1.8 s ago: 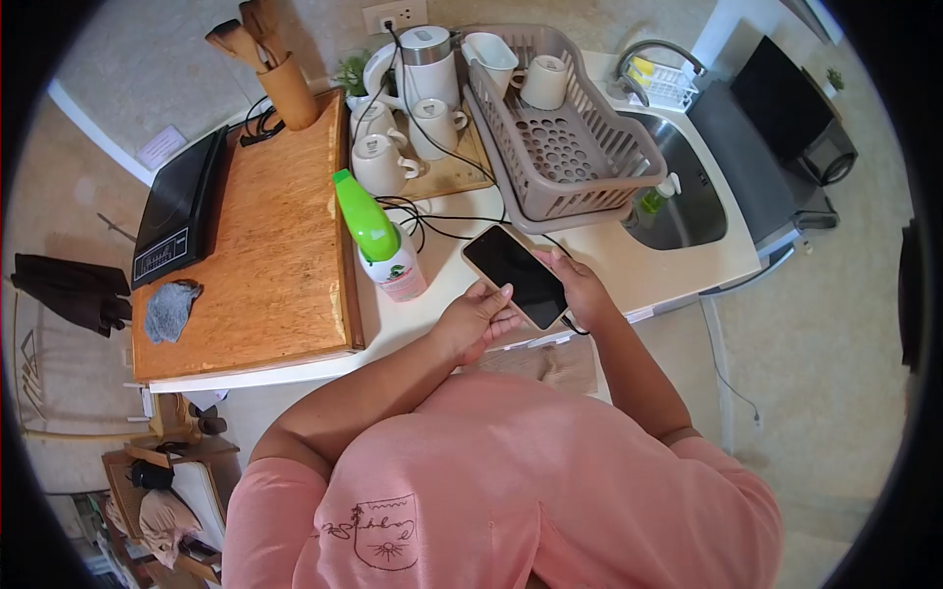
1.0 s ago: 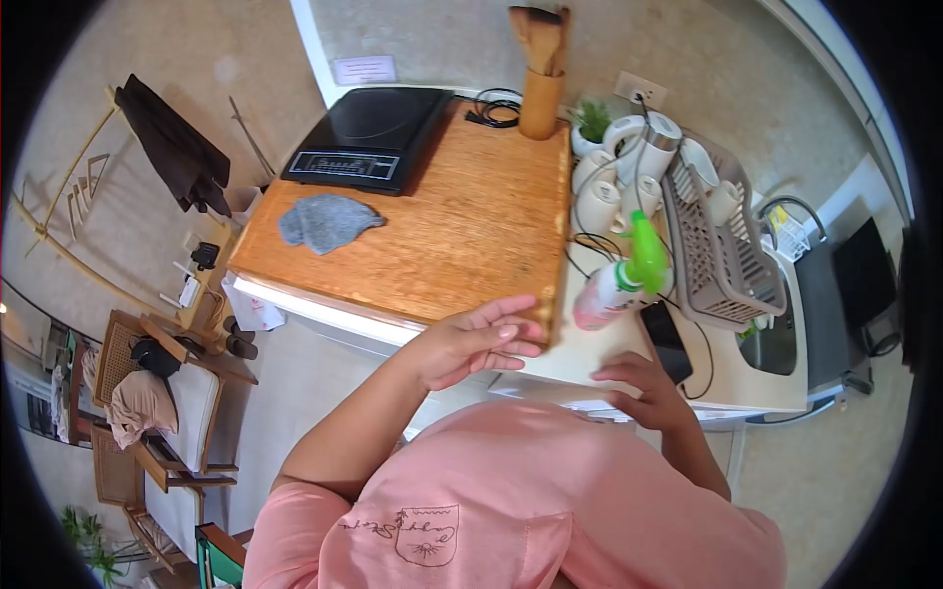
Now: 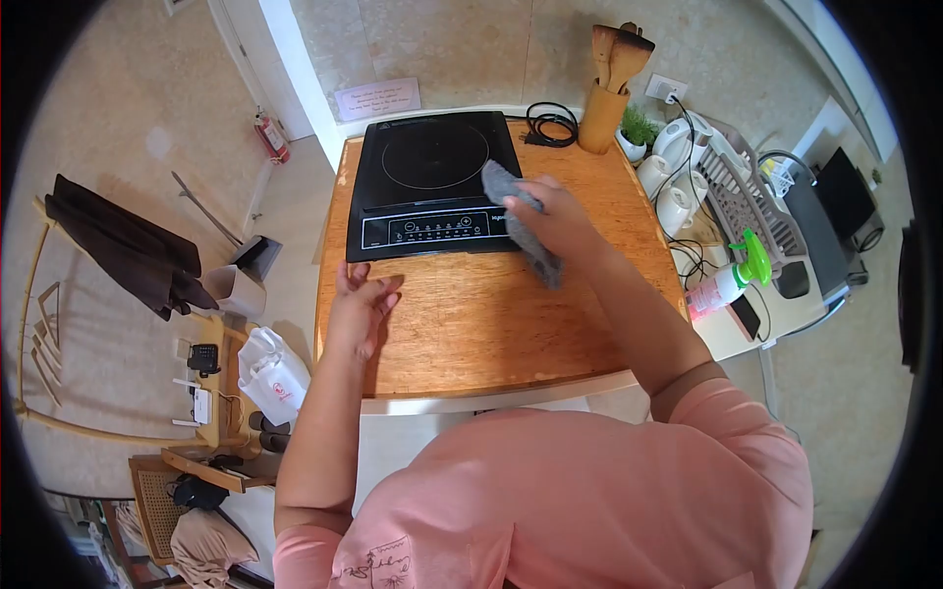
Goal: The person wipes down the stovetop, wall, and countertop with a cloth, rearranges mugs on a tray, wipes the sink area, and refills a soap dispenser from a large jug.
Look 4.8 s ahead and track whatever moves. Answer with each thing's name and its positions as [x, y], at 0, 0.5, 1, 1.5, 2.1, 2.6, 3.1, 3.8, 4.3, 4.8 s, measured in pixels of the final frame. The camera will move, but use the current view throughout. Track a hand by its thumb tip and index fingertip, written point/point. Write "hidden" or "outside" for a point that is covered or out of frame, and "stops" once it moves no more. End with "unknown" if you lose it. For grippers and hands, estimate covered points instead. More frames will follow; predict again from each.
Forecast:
gray cleaning cloth: [520, 221] [409, 223] [516, 221] [380, 228] [372, 188] [397, 150] [436, 174] [460, 191] [479, 140] [508, 211]
left hand: [380, 281]/[345, 263] [382, 262]/[373, 231] [380, 261]/[372, 227] [379, 263]/[370, 229] [380, 263]/[359, 229] [380, 264]/[361, 229] [379, 265]/[363, 226] stops
right hand: [511, 203]/[513, 193] [397, 235]/[404, 210] [500, 207]/[510, 197] [354, 217]/[347, 193] [348, 197]/[345, 172] [364, 129]/[362, 124] [403, 166]/[395, 146] [427, 169]/[419, 156] [473, 103]/[481, 110] [502, 155]/[511, 150]

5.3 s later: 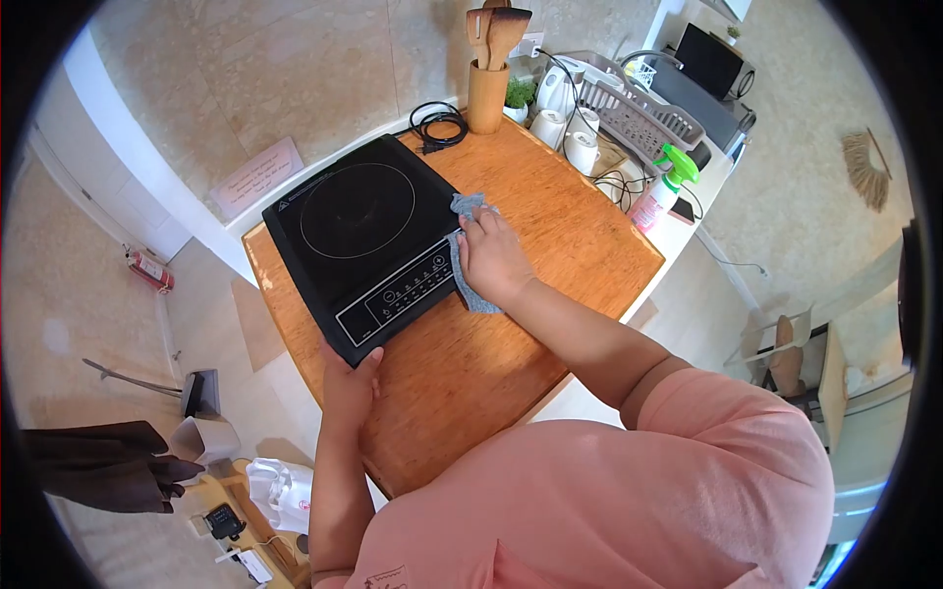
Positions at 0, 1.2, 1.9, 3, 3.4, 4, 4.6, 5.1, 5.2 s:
gray cleaning cloth: [467, 258] [402, 278] [394, 299] [298, 272] [308, 288] [315, 226] [393, 187] [482, 275] [519, 303]
black induction cooktop: [373, 243] [380, 238] [381, 237] [379, 240] [377, 256] [387, 261] [383, 261] [399, 292] [393, 299]
left hand: [376, 350]/[341, 321] [376, 354]/[327, 321] [372, 357]/[315, 324] [373, 354]/[317, 328] [385, 361]/[320, 333] [388, 364]/[324, 344] [390, 361]/[333, 336] [426, 422]/[365, 401] [421, 427]/[366, 403]
right hand: [461, 241]/[465, 220] [384, 274]/[363, 242] [392, 287]/[386, 274] [274, 258]/[264, 247] [280, 271]/[269, 265] [296, 203]/[291, 199] [399, 155]/[408, 147] [479, 237]/[482, 226] [514, 264]/[509, 253]

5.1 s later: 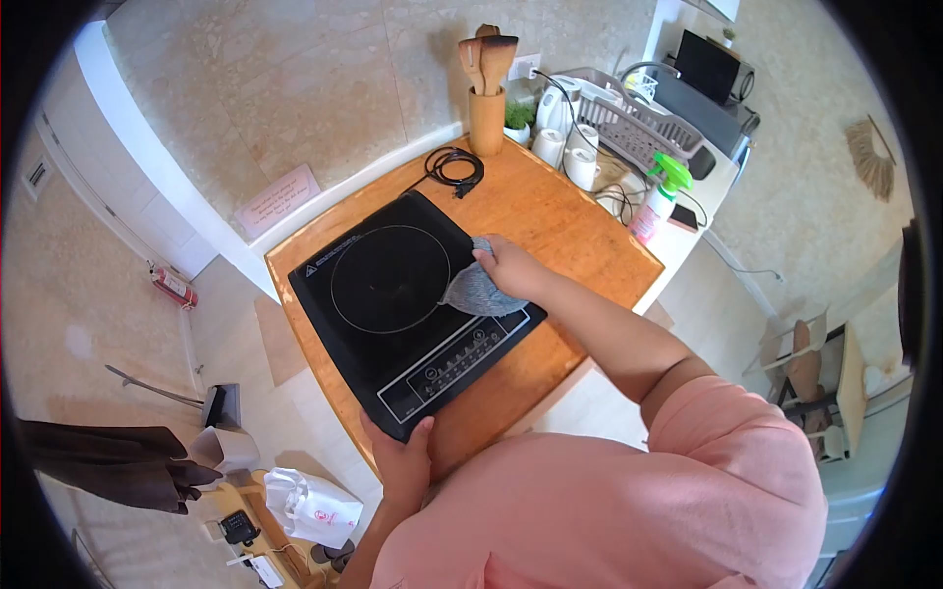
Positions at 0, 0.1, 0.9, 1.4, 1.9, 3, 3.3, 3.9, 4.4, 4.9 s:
gray cleaning cloth: [482, 287] [517, 312] [465, 443] [355, 445] [339, 450] [303, 245] [317, 247] [403, 178] [303, 223] [313, 192]
black induction cooktop: [410, 306] [404, 313] [426, 298] [431, 305] [445, 297] stops
left hand: [427, 421]/[373, 401] [423, 426]/[373, 403] [453, 406]/[428, 404] [421, 430]/[426, 420] [251, 519]/[282, 499] [249, 273]/[259, 243] [242, 283]/[257, 260] [255, 288]/[265, 282] [242, 277]/[244, 274] [234, 290]/[255, 262]
right hand: [478, 252]/[482, 242] [510, 275]/[507, 266] [442, 417]/[434, 389] [400, 492]/[389, 478] [350, 472]/[333, 448] [286, 260]/[305, 250] [306, 250]/[326, 239] [403, 161]/[420, 153] [284, 231]/[306, 213] [318, 185]/[329, 166]

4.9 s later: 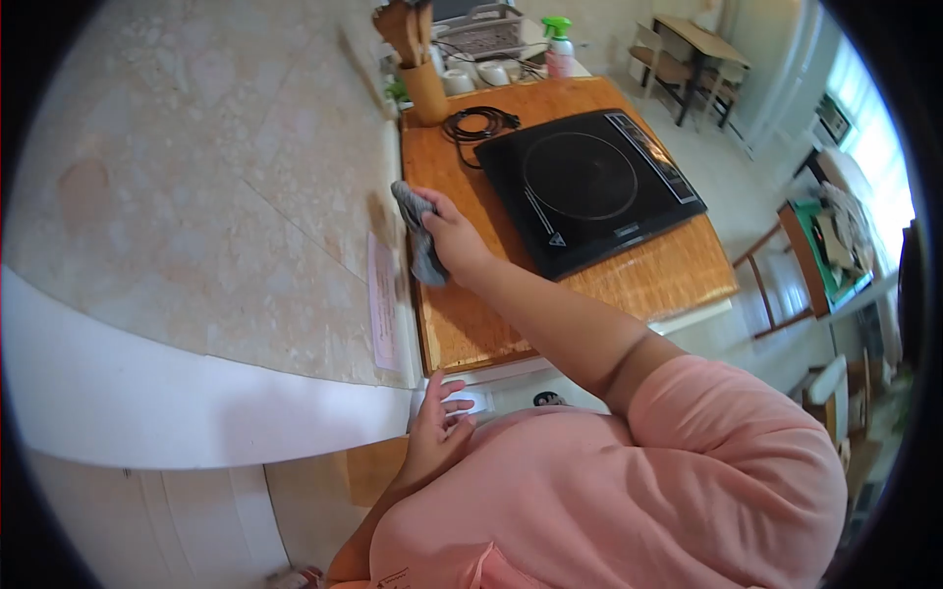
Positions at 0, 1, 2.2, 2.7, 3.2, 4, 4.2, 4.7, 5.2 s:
gray cleaning cloth: [420, 236] [495, 185] [573, 162] [548, 233] [599, 135] [687, 204] [715, 197] [617, 217] [490, 436]
laminated note card: [380, 299] [436, 291] [589, 244] [594, 230] [495, 244] [563, 180] [586, 180] [591, 169] [591, 169]
left hand: [474, 424]/[451, 375] [480, 353]/[505, 349] [580, 282]/[595, 297] [575, 284]/[592, 299] [484, 325]/[503, 339] [545, 188]/[556, 215] [574, 201]/[556, 229] [614, 209]/[586, 199] [497, 342]/[482, 325]
right hand: [422, 220]/[408, 195] [493, 155]/[459, 139] [590, 178]/[568, 159] [571, 254]/[542, 233] [610, 148]/[596, 125] [700, 234]/[694, 210] [727, 183]/[710, 169] [619, 186]/[594, 188] [470, 398]/[450, 368]

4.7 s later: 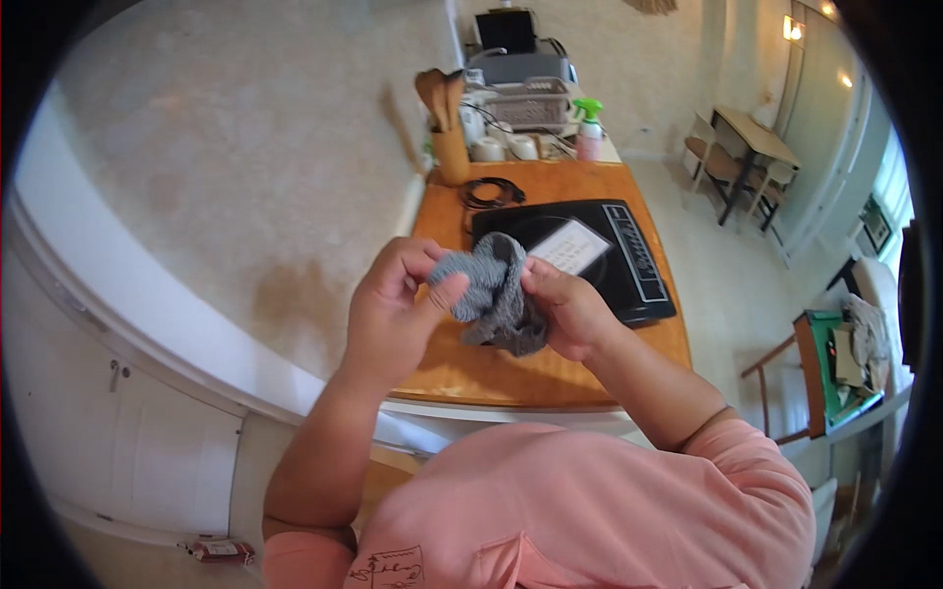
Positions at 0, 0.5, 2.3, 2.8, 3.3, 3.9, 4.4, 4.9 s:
gray cleaning cloth: [494, 292] [352, 424] hidden hidden [387, 134] [384, 118] [328, 50] [416, 167]
left hand: [463, 282]/[445, 271] [357, 352]/[360, 342] unknown
right hand: [520, 267]/[498, 266] [355, 396]/[343, 368] unknown

